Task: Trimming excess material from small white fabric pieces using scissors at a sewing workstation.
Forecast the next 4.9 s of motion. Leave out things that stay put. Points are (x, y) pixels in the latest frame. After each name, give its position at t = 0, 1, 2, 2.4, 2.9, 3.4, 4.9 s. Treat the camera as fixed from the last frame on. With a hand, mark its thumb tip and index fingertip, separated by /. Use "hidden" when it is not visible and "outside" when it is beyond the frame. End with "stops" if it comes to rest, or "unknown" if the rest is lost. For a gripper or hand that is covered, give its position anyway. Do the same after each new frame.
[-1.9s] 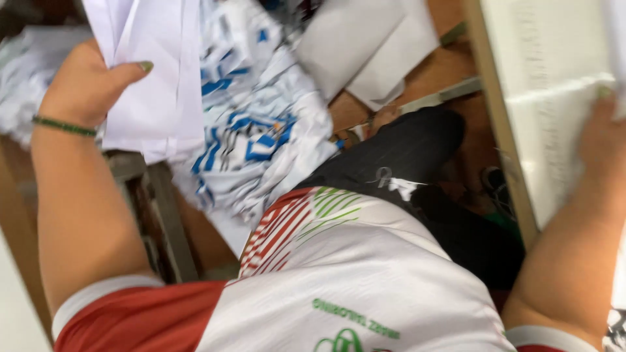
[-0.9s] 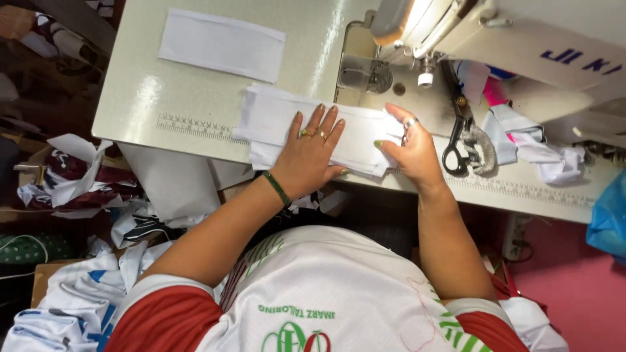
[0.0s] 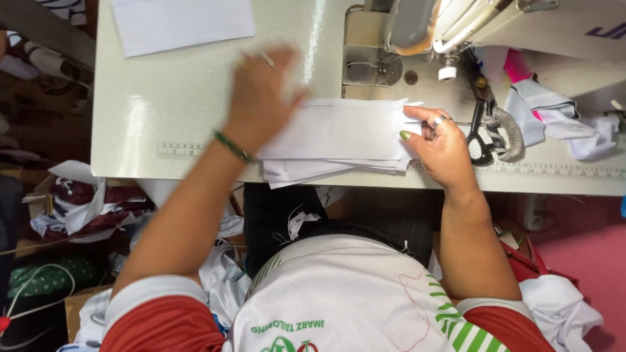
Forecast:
stack of white fabric pieces: (333, 139) (333, 139) (333, 139) (333, 139) (333, 139) (279, 109) (255, 77)
white hemmed fabric piece: hidden (290, 125) (291, 130) (295, 139) (365, 157) (357, 152) (352, 151)
black-handled tailor scissors: (482, 101) (482, 101) (482, 101) (482, 101) (482, 101) (482, 101) (494, 194)
left hand: (306, 92)/(295, 53) (326, 113)/(324, 104) (323, 113)/(325, 106) (331, 123)/(335, 114) (302, 149)/(289, 151) (299, 135)/(294, 125) (388, 121)/(387, 121)
right hand: (405, 135)/(407, 111) (383, 141)/(384, 134) (383, 142)/(384, 136) (355, 133)/(353, 116) (451, 140)/(453, 138) (424, 138)/(422, 130) (521, 255)/(513, 247)

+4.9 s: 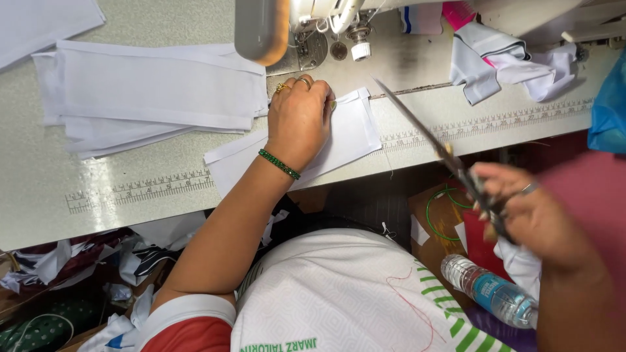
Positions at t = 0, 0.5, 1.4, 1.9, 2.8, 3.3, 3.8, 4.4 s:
white hemmed fabric piece: (295, 145) (294, 147) (293, 147) (296, 149) (298, 148) (302, 153) (304, 155) (321, 173)
black-handled tailor scissors: (454, 161) (407, 210) (387, 196) (391, 197) (387, 194) (378, 177) (376, 170) (434, 176)
left hand: (328, 102)/(326, 103) (347, 172)/(339, 120) (353, 187)/(339, 121) (356, 188)/(340, 122) (357, 186)/(343, 121) (357, 199)/(347, 130) (357, 203)/(348, 134) (328, 129)/(348, 107)
right hand: (488, 223)/(479, 214) (429, 264)/(421, 225) (388, 253)/(397, 218) (412, 258)/(399, 220) (390, 248)/(395, 218) (377, 234)/(388, 192) (373, 220)/(382, 186) (446, 228)/(451, 188)

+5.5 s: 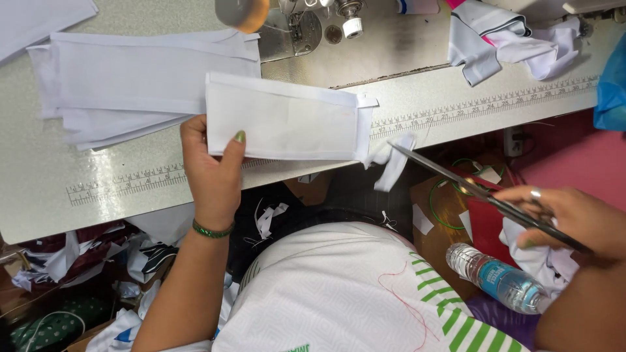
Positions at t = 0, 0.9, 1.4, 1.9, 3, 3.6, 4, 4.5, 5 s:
white hemmed fabric piece: (286, 119) (294, 144) (295, 146) (294, 145) (293, 130) (295, 131) (291, 132) (291, 138) (279, 153)
black-handled tailor scissors: (479, 192) (425, 197) (423, 198) (425, 196) (423, 218) (381, 180) (381, 183) (374, 166) (416, 154)
left hand: (239, 136)/(217, 121) (309, 116)/(320, 116) (310, 109)/(319, 112) (312, 110)/(319, 114) (306, 94)/(316, 90) (336, 145)/(332, 107) (336, 146)/(331, 107) (340, 158)/(337, 117) (312, 140)/(306, 114)
right hand: (515, 245)/(495, 203) (453, 246)/(437, 212) (450, 248)/(434, 214) (449, 244)/(436, 210) (455, 270)/(434, 237) (380, 242)/(388, 196) (379, 237)/(384, 205) (369, 216)/(374, 189) (423, 209)/(421, 174)

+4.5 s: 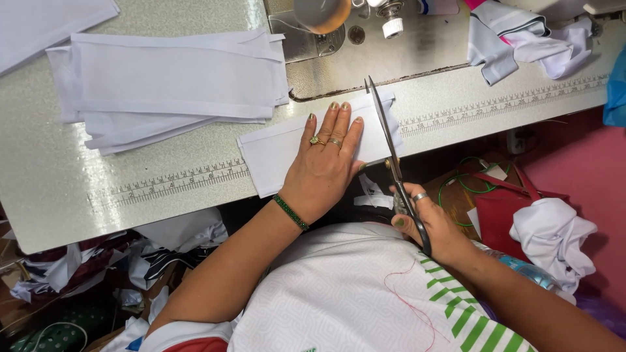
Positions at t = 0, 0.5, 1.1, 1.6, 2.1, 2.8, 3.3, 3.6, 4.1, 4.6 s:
white hemmed fabric piece: (315, 142) (302, 159) (352, 216) (23, 25) (10, 32) outside stops
white hemmed fabric piece: (176, 76) (176, 76) (176, 76) (176, 76) (176, 76) (176, 76) (182, 89) (181, 87) (317, 175) (325, 177)
black-handled tailor scissors: (396, 168) (440, 156) (437, 35) stops
left hand: (362, 161)/(359, 119) (333, 143)/(330, 117) (344, 177)/(342, 193) outside outside (246, 67)/(244, 36) (234, 47)/(231, 47) (238, 74)/(231, 56) (357, 138)/(340, 131) (351, 135)/(335, 148)
right hand: (392, 218)/(393, 191) (447, 210)/(441, 175) (452, 84)/(458, 46) (453, 83)/(456, 58) (453, 82)/(457, 57) (454, 84)/(457, 58) (453, 86)/(455, 60) (454, 86)/(456, 61) (386, 128)/(396, 119) (396, 120)/(405, 119)

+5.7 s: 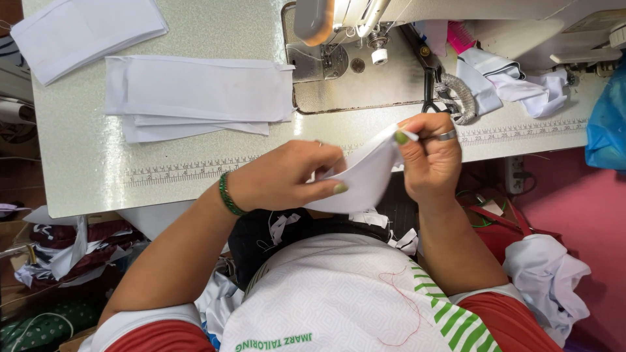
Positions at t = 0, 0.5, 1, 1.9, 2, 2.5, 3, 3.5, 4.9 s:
white hemmed fabric piece: (352, 178) (319, 159) (317, 149) (312, 150) (310, 150) (315, 146) (311, 147) (316, 150) (318, 151)
black-handled tailor scissors: (428, 66) (428, 66) (428, 66) (428, 66) (428, 66) (428, 66) (448, 74) (424, 208) (391, 178)
left hand: (343, 184)/(334, 179) (280, 156)/(277, 152) (267, 150)/(265, 154) (264, 145)/(262, 138) (258, 143)/(252, 135) (280, 140)/(274, 126) (359, 167)/(349, 118) (358, 169)/(352, 125) (362, 172)/(355, 127)
right hand: (401, 130)/(409, 131) (383, 112)/(390, 111) (393, 112)/(401, 114) (335, 154)/(335, 117) (336, 152)/(335, 116) (450, 121)/(452, 100) (476, 129)/(469, 83) (469, 264)/(435, 235) (393, 229)/(396, 206)

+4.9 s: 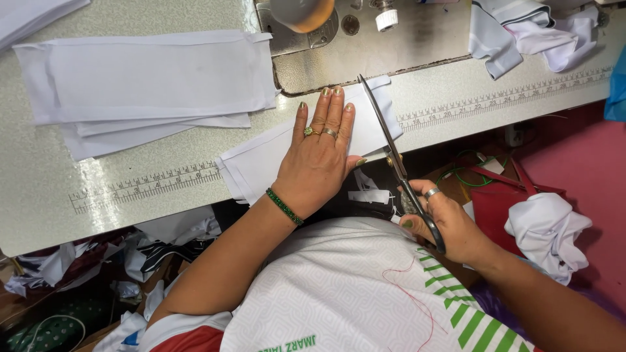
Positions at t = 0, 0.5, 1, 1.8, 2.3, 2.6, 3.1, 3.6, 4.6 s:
white hemmed fabric piece: (309, 139) (309, 142) (289, 153) (328, 123) (319, 135) (318, 131) (319, 133) (319, 142) (360, 151)
black-handled tailor scissors: (397, 164) (398, 160) (447, 155) (460, 194) (427, 200) (415, 180) (413, 182) (403, 164) (465, 58)
left hand: (362, 158)/(350, 106) (364, 161)/(351, 110) (337, 130)/(338, 134) (280, 148)/(232, 85) (357, 151)/(349, 101) (359, 147)/(346, 101) (360, 150)/(348, 103) (364, 163)/(355, 114) (373, 128)/(381, 123)
right hand: (401, 219)/(402, 189) (398, 210)/(400, 181) (455, 205)/(455, 172) (510, 253)/(471, 212) (439, 253)/(428, 211) (413, 241)/(413, 191) (417, 233)/(412, 207) (405, 220)/(405, 194) (448, 111)/(476, 71)

